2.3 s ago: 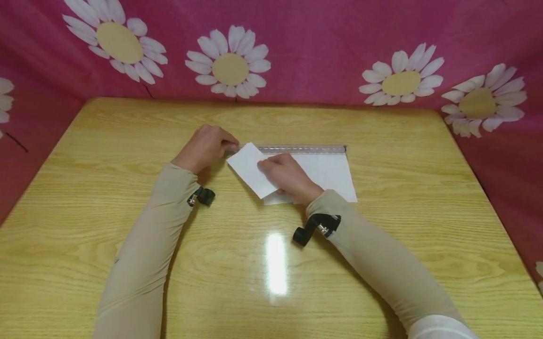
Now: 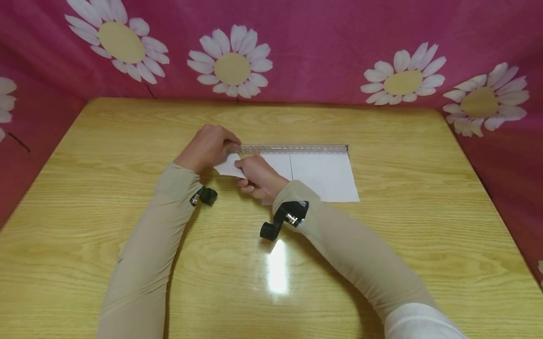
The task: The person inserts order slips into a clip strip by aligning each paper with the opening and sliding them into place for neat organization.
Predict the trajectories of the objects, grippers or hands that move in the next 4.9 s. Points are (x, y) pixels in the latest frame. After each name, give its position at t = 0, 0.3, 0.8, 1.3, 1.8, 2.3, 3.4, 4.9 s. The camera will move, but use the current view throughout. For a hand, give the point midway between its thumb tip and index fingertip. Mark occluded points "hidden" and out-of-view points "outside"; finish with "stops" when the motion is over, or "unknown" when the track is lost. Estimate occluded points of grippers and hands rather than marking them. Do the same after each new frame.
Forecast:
right hand: (237, 166) (235, 165) (237, 164) (240, 165) (243, 165) (247, 164) (251, 165) (252, 163)

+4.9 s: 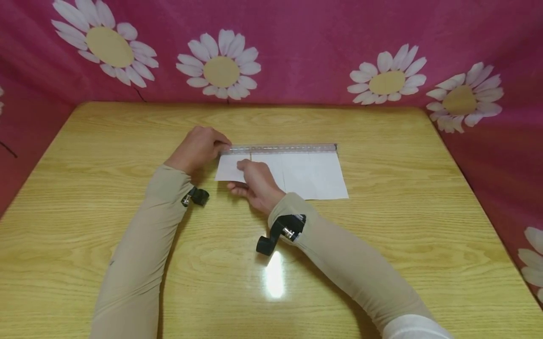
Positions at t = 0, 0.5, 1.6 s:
right hand: (243, 163) (245, 175) unknown

